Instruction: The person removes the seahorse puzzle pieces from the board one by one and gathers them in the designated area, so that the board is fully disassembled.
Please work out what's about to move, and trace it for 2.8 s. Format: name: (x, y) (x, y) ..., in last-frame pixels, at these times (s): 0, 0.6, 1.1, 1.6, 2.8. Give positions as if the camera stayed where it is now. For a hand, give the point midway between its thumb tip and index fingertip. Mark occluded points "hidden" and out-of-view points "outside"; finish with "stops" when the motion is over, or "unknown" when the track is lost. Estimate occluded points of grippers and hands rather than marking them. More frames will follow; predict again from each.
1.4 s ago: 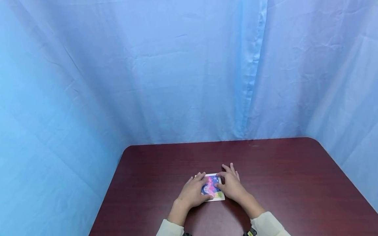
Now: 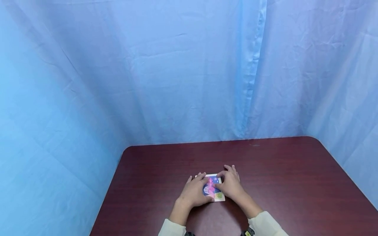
blue corner puzzle piece with starfish: (217, 180) (215, 179) (217, 176) (225, 174) (246, 177)
right hand: (218, 180) (219, 179) (219, 175) (227, 171) (249, 175)

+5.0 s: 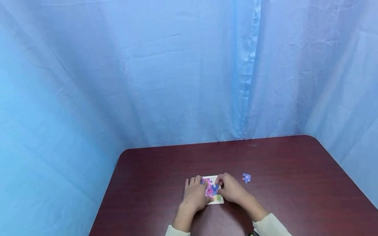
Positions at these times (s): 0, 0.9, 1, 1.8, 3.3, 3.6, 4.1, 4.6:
blue edge puzzle piece with pink tab: (215, 189) (215, 190) (215, 191) (223, 187) (246, 190) stops

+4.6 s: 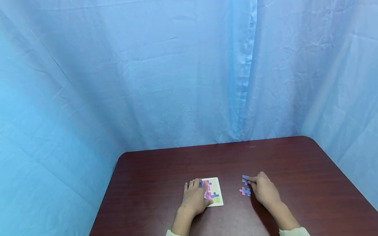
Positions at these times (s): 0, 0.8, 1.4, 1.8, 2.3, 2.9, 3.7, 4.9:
right hand: (250, 180) (247, 178) (227, 188) (219, 194) (219, 196) (219, 197) (221, 194) (225, 194)

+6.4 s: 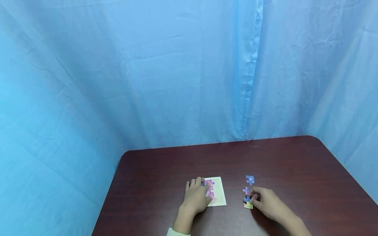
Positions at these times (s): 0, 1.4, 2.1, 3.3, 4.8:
yellow-green and blue corner puzzle piece: (248, 203) (251, 202) (254, 204) stops
right hand: (251, 199) (256, 193) (253, 195) (220, 191) (217, 185)

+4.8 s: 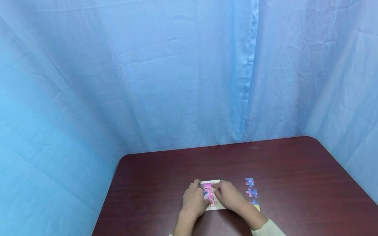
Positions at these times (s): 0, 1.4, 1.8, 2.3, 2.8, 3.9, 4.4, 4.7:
pink seahorse head puzzle piece: (208, 187) (208, 187) (209, 187) (208, 187) (211, 185) (233, 175) (240, 178) (239, 179)
right hand: (216, 188) (217, 185) (217, 184) (217, 186) (219, 186) (240, 173) (246, 175) (246, 177)

